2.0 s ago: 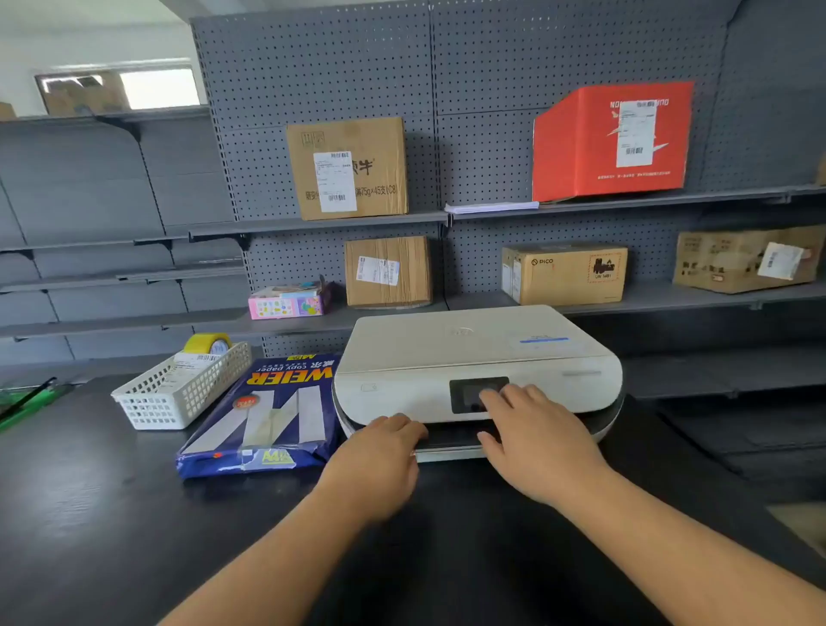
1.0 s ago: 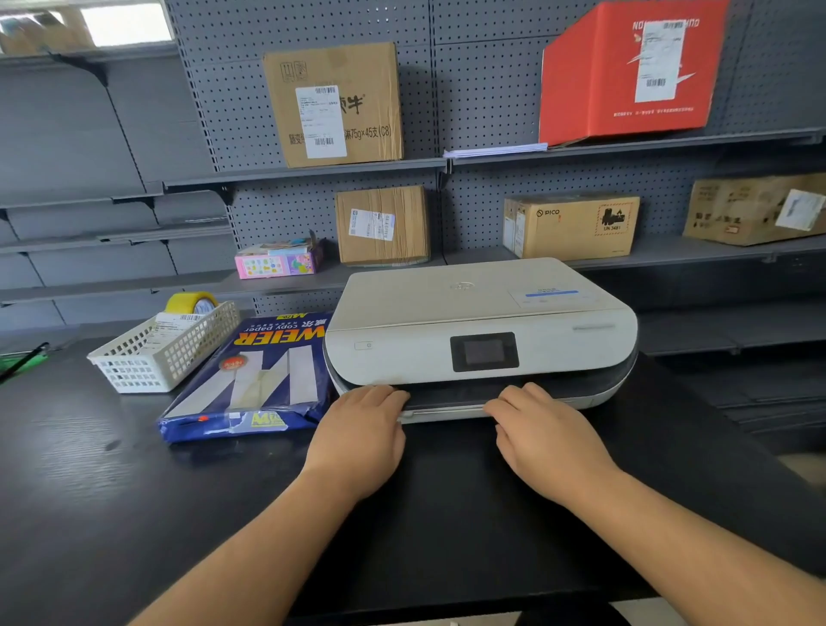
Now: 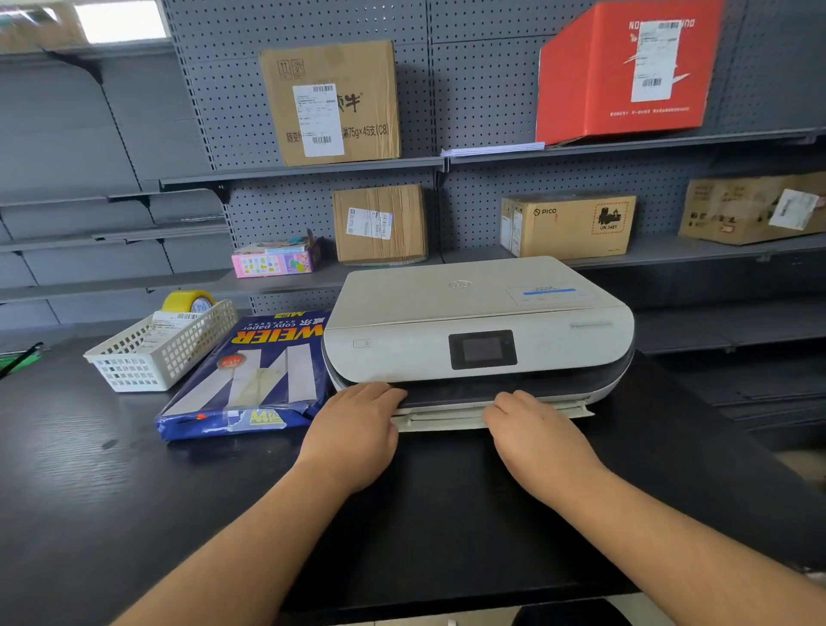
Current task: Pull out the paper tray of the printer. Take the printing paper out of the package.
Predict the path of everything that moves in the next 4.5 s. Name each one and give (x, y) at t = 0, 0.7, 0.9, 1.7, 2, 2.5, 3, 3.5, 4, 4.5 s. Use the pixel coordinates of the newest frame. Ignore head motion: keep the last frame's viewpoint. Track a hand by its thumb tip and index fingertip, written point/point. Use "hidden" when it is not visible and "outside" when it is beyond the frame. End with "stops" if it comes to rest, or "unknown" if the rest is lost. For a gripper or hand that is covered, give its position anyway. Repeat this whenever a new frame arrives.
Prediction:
white printer paper tray: (467, 419) (469, 422) (469, 425) (504, 460) (508, 472) (513, 489) (517, 494) (511, 483) (529, 450) (529, 450)
left hand: (389, 413)/(402, 383) (400, 404)/(404, 393) (402, 401)/(405, 390) (400, 402)/(405, 390) (402, 401)/(406, 387) (401, 403)/(404, 391) (402, 401)/(405, 389) (406, 410)/(405, 388) (319, 420)/(324, 395) (241, 395)/(242, 374)
right hand: (525, 458)/(509, 451) (518, 428)/(505, 435) (520, 432)/(513, 444) (542, 499)/(557, 518) (545, 524)/(549, 537) (548, 566)/(540, 571) (554, 580)/(542, 577) (491, 566)/(537, 563) (349, 465)/(349, 421) (275, 434)/(286, 405)

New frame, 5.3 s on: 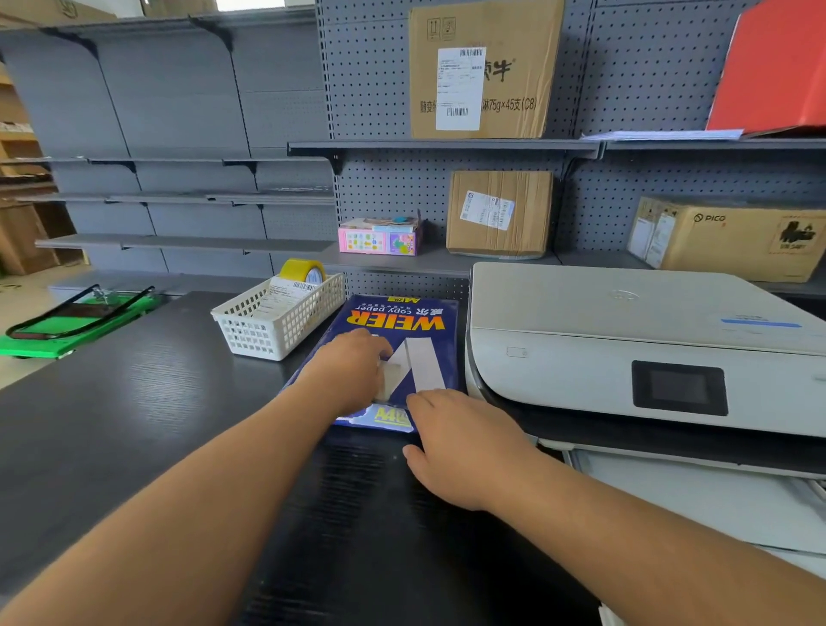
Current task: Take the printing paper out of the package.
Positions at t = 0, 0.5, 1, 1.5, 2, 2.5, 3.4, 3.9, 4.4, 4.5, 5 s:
blue printing paper package: (391, 354) (392, 354) (384, 358) (382, 360) (375, 362) (371, 368) (367, 363) stops
left hand: (373, 365)/(386, 356) (369, 363)/(376, 371) (357, 391)/(365, 397) (346, 426)/(354, 435) (334, 454)/(348, 460) (341, 517)/(332, 518) (340, 450)/(369, 455) (368, 428)/(388, 415) (335, 435)/(315, 417) (327, 440)/(303, 421) (324, 447)/(292, 418)
right hand: (401, 439)/(406, 407) (405, 438)/(405, 406) (401, 436)/(405, 404) (421, 418)/(415, 407) (413, 417)/(409, 399) (404, 414)/(409, 398) (415, 382)/(401, 377) (392, 388)/(392, 364) (413, 385)/(395, 372) (413, 386)/(393, 373) (415, 407)/(416, 416)

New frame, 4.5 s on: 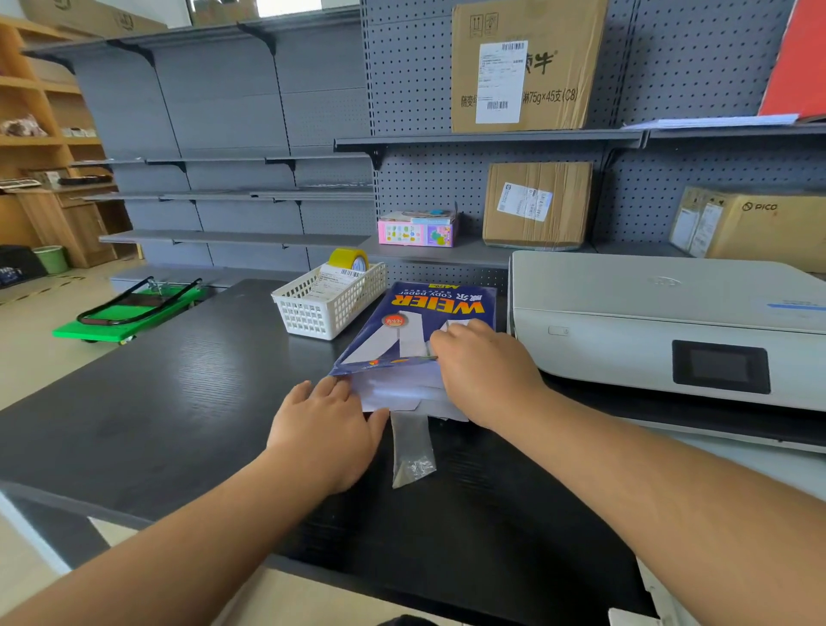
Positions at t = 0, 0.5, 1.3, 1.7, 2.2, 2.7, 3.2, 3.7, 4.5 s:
left hand: (383, 404)/(358, 390) (380, 410)/(348, 386) (423, 397)/(421, 384) (390, 388)/(407, 390) (406, 366)/(415, 375) (413, 361)/(425, 368) (380, 399)/(398, 389) (386, 401)/(398, 402) (377, 408)/(394, 406)
right hand: (460, 359)/(442, 347) (462, 377)/(463, 386) (481, 390)/(478, 382) (483, 389)/(478, 380) (484, 390)/(476, 381) (491, 391)/(483, 391) (472, 394)/(475, 387) (462, 403)/(470, 395) (485, 410)/(488, 405)

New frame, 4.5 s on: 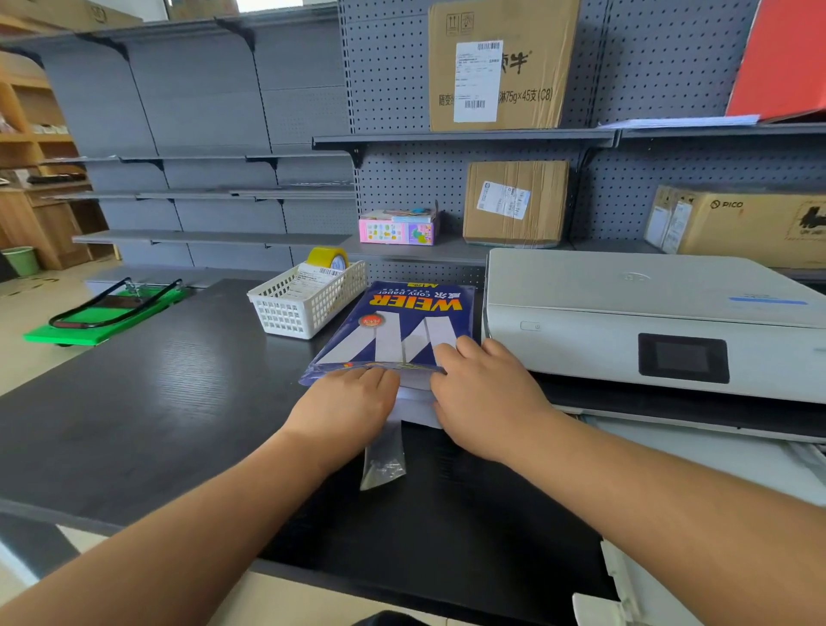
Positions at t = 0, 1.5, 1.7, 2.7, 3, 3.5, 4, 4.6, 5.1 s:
white printing paper sheets: (403, 381) (375, 406) (376, 414) (370, 446) (371, 456) (381, 493) (377, 531) (464, 552) (639, 573)
left hand: (352, 406)/(369, 404) (331, 464)/(348, 460) (332, 471)/(351, 469) (281, 394)/(277, 415) (294, 415)/(280, 436) (283, 475)/(289, 479) (247, 482)/(261, 482) (329, 477)/(348, 475) (502, 492)/(511, 488)
right hand: (458, 406)/(462, 401) (462, 405)/(452, 428) (456, 416)/(448, 418) (449, 445)/(445, 442) (451, 456)/(441, 454) (474, 486)/(457, 490) (493, 511)/(471, 530) (596, 524)/(564, 533) (791, 560)/(741, 548)

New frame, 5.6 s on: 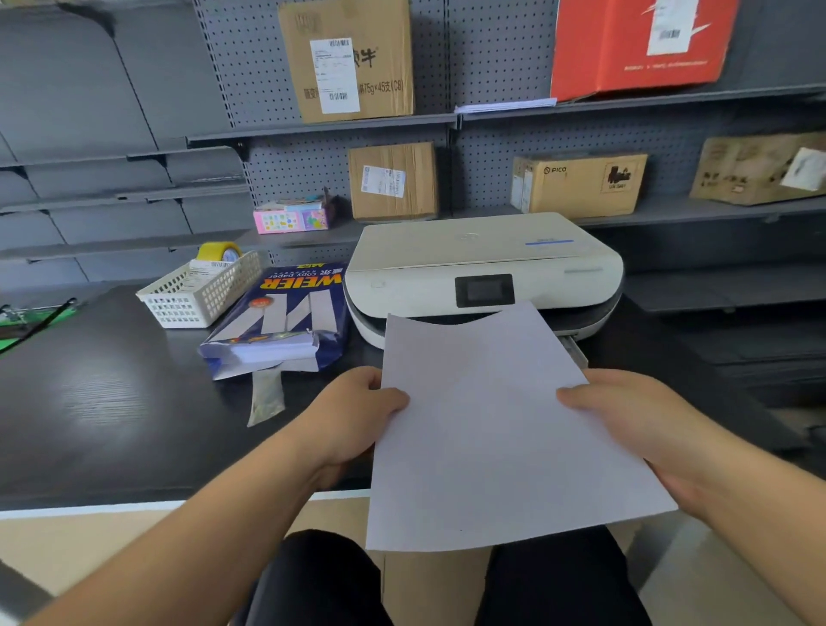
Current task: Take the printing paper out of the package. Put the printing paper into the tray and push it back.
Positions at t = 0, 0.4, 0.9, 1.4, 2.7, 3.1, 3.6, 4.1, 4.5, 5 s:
white printing paper sheets: (490, 426) (531, 454) (540, 457) (547, 457) (528, 412) (529, 400) (521, 390) stops
left hand: (402, 401)/(410, 403) (442, 426)/(448, 429) (443, 435)/(444, 406) (444, 434)/(455, 412) (510, 421)/(502, 409) (580, 474)/(574, 451) (548, 437)/(544, 444) (542, 438)/(536, 429) (538, 437)/(531, 417) (466, 388)/(458, 368)
right hand: (568, 403)/(546, 406) (608, 434)/(587, 438) (627, 453)/(618, 466) (635, 457)/(622, 472) (621, 430)/(608, 430) (617, 425)/(606, 428) (626, 416)/(610, 425) (651, 396)/(640, 401) (650, 393)/(638, 396) (612, 384)/(601, 367)

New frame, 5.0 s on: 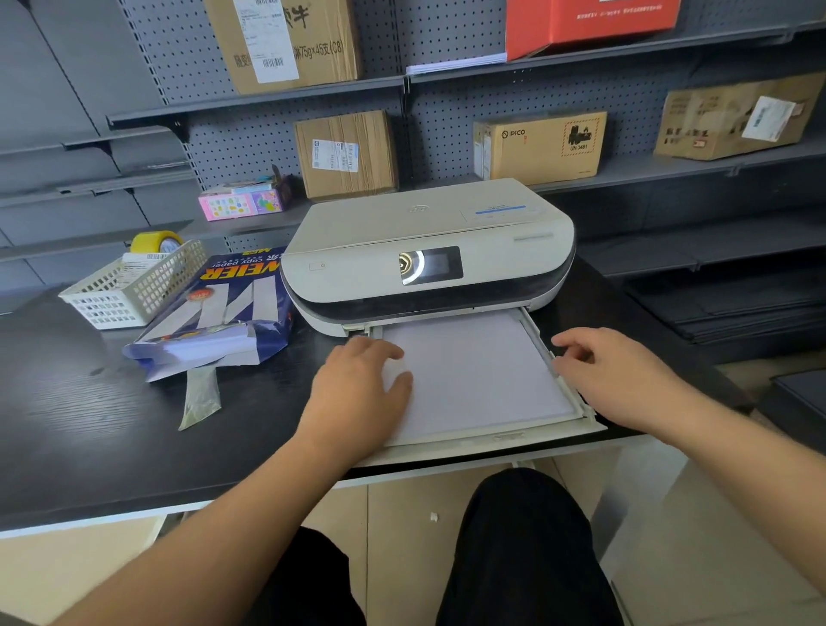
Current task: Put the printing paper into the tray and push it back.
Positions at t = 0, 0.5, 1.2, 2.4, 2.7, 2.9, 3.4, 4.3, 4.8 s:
white printer paper tray: (470, 390) (464, 389) (465, 389) (450, 375) (444, 365) (443, 358) (434, 343) (428, 331) (427, 323)
white printing paper sheets: (470, 372) (470, 372) (470, 372) (449, 368) (443, 360) (441, 353) (434, 339) (429, 328) (428, 321)
left hand: (406, 371)/(401, 351) (378, 377)/(369, 382) (383, 376)/(376, 380) (430, 424)/(426, 366) (428, 405)/(413, 338) (425, 391)/(402, 324) (416, 358)/(389, 306) (407, 341)/(386, 305) (402, 334)/(384, 313)
right hand: (557, 355)/(548, 338) (540, 361)/(548, 372) (531, 360)/(553, 376) (485, 417)/(465, 361) (482, 402)/(468, 337) (475, 385)/(470, 318) (464, 355)/(469, 296) (457, 335)/(471, 305) (455, 324)/(474, 308)

